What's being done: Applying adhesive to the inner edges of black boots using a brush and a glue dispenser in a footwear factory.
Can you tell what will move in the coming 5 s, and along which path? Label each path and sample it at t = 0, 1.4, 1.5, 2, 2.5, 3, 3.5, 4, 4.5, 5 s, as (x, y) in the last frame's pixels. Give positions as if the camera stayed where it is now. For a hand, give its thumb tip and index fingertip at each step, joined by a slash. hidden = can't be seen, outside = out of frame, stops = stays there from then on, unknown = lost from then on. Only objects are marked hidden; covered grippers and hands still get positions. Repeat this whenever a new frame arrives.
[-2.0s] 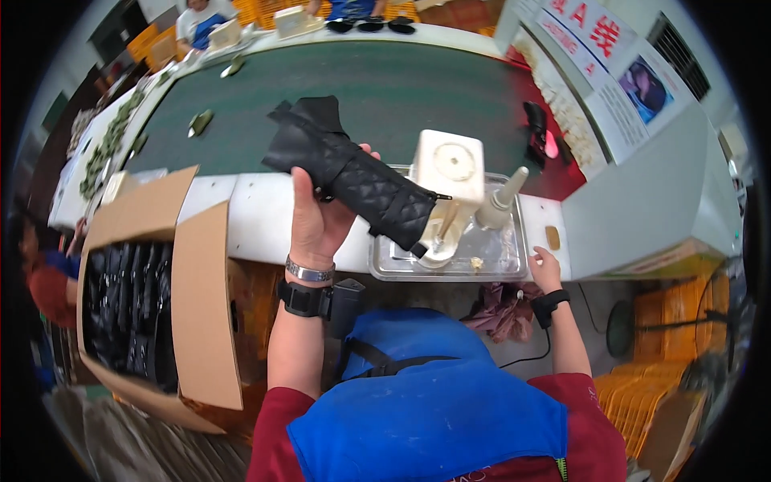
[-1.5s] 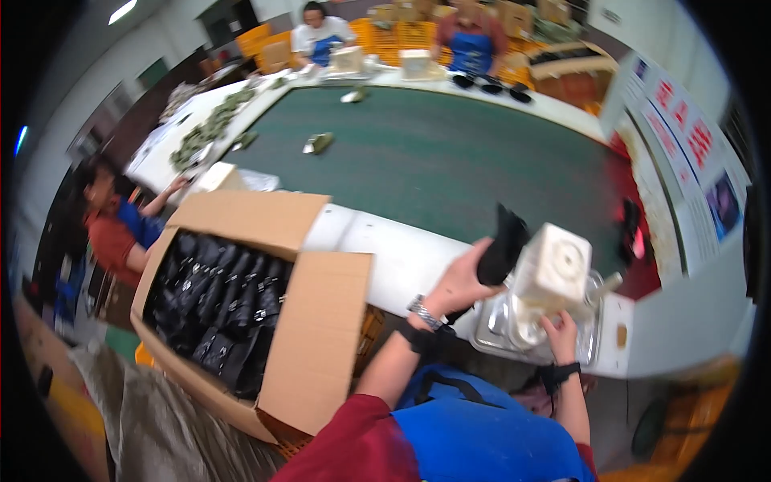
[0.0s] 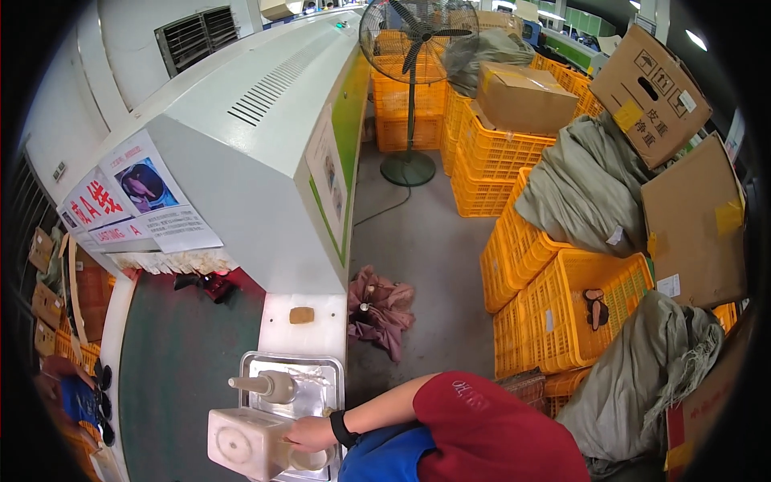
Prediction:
left hand: (222, 442)/(211, 416) outside outside outside outside outside outside outside outside outside
right hand: (294, 448)/(295, 442) outside/(259, 480) (267, 472)/(260, 470) (259, 460)/(257, 455) (244, 461)/(252, 452) (251, 466)/(253, 457) (250, 473)/(250, 467) (249, 467)/(254, 462) (258, 475)/(262, 472) (253, 457)/(260, 457)

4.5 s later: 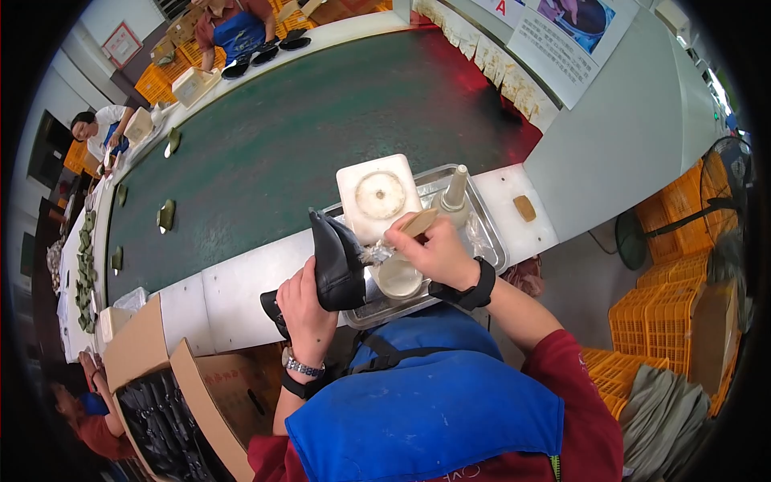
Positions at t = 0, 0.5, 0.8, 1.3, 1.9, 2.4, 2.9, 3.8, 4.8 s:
black buckled boot upper: (335, 271) (334, 267) (331, 270) (316, 274) (304, 263) (344, 279) (338, 274) (334, 274) (321, 272)
wooden glue brush: (402, 234) (399, 232) (403, 224) (426, 233) (423, 265) (419, 232) (406, 238) (405, 240) (402, 233)
left hand: (328, 293)/(312, 258) (330, 289)/(310, 256) (327, 290)/(307, 260) (342, 302)/(301, 263) (325, 295)/(289, 254) (342, 305)/(318, 259) (337, 303)/(311, 256) (339, 299)/(309, 257) (328, 301)/(296, 259)
right hand: (385, 244)/(388, 245) (392, 227)/(390, 232) (401, 211)/(397, 223) (420, 223)/(418, 234) (414, 268)/(426, 271) (406, 230)/(406, 235) (391, 240)/(393, 239) (397, 233)/(393, 240) (395, 220)/(393, 227)

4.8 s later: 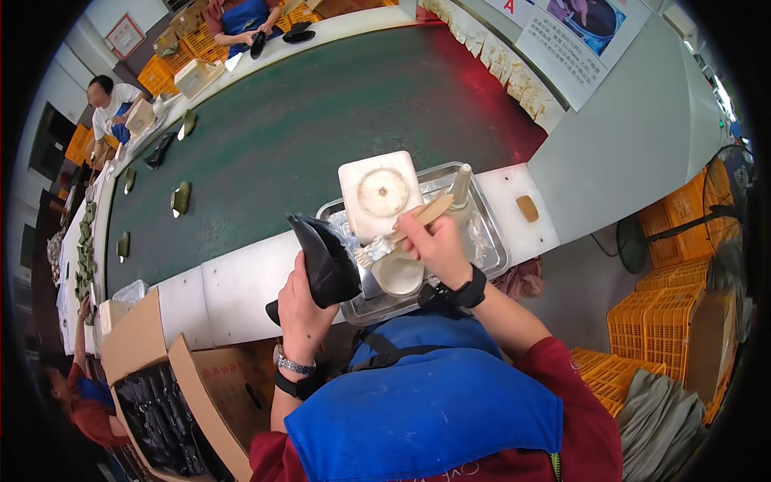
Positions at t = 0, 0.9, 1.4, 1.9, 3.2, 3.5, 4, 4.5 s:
black buckled boot upper: (326, 265) (309, 259) (320, 258) (305, 292) (372, 306) (376, 301) (377, 302) (295, 249)
wooden glue brush: (410, 228) (393, 271) (397, 249) (410, 266) (382, 262) (390, 252) (416, 241) (458, 237)
left hand: (333, 295)/(302, 252) (323, 282)/(284, 248) (326, 282)/(294, 244) (300, 315)/(315, 276) (359, 327)/(383, 288) (362, 325)/(383, 284) (362, 330)/(382, 287) (317, 268)/(276, 237)
right hand: (403, 215)/(400, 221) (372, 285)/(375, 280) (383, 256)/(384, 249) (406, 268)/(412, 269) (376, 279)/(375, 267) (386, 268)/(387, 259) (408, 255)/(408, 249) (454, 229)/(446, 234)

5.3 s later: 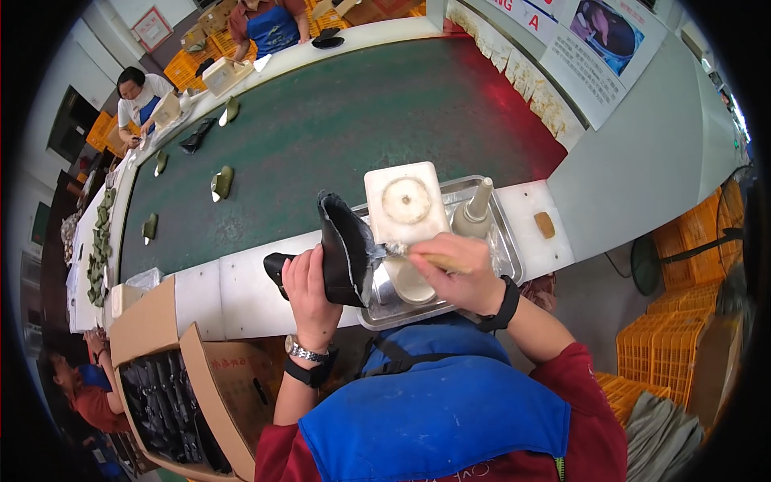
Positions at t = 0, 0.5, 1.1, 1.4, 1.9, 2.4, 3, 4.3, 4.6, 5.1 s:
black buckled boot upper: (341, 255) (309, 261) (340, 284) (312, 337) (309, 320) (309, 307) (290, 319) (309, 292) (280, 306) (302, 288)
wooden glue brush: (422, 255) (455, 236) (422, 271) (382, 286) stops
left hand: (332, 278)/(318, 248) (333, 296)/(300, 266) (361, 320)/(315, 294) (341, 347)/(299, 335) (303, 323)/(277, 314) (340, 320)/(311, 302) (313, 325)/(290, 320) (342, 325)/(333, 304) (304, 328)/(297, 317) (298, 312)/(305, 301)
right hand: (414, 263)/(417, 255) (446, 236)/(442, 236) (423, 274)/(430, 269) (420, 257)/(422, 256) (377, 344)/(336, 312) (373, 324)/(340, 304) (357, 345)/(330, 315) (371, 336)/(347, 312) (336, 343)/(323, 317) (340, 329)/(334, 319)

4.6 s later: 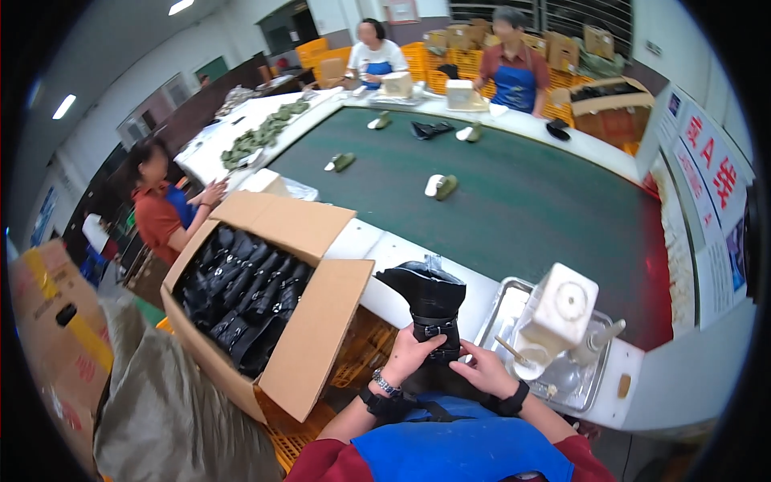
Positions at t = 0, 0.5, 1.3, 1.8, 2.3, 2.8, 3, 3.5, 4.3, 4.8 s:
black buckled boot upper: (431, 307) (459, 308) (467, 304) (439, 237) (418, 191) (408, 201) (413, 212) (409, 203) (405, 210) (405, 210)
open cardboard box of boot uppers: (253, 301) (253, 301) (253, 301) (253, 301) (241, 279) (244, 273) (236, 271) (235, 264) (226, 290) (266, 312)
left hand: (445, 337)/(443, 326) (451, 323)/(460, 320) (441, 343)/(444, 314) (288, 408)/(275, 364) (231, 351)/(191, 338) (230, 359)/(209, 350) (227, 352)/(206, 353) (196, 350)/(207, 356) (230, 368)/(239, 356) (336, 408)/(337, 391)
right hand: (453, 366)/(457, 341) (466, 358)/(464, 348) (468, 356)/(470, 342) (447, 278)/(445, 277) (420, 210)/(419, 212) (411, 216)/(409, 219) (413, 229)/(416, 234) (404, 219)/(405, 223) (340, 188)/(338, 191) (372, 287)/(379, 281)

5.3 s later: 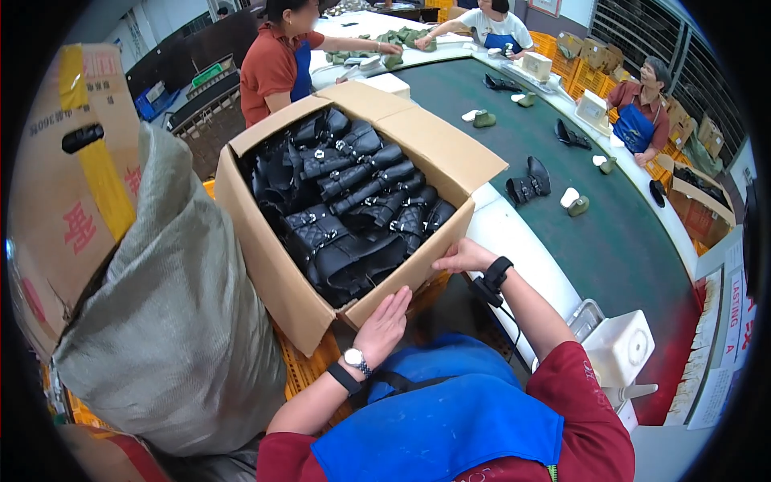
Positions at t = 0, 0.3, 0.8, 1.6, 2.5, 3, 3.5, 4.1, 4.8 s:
open cardboard box of boot uppers: (349, 211) (350, 213) (349, 213) (354, 216) (345, 211) (350, 210) (347, 208) (370, 204) (370, 204)
left hand: (398, 322)/(399, 309) (401, 351)/(406, 344) (392, 349)/(400, 343) (383, 331)/(360, 297) unknown
right hand: (435, 267)/(448, 268) (442, 281)/(455, 278) (429, 287)/(439, 284) (455, 300)/(460, 292) (396, 258)/(415, 256) (438, 300)/(442, 286) (459, 370)/(461, 364) (509, 397)/(511, 390) (523, 397)/(528, 392)

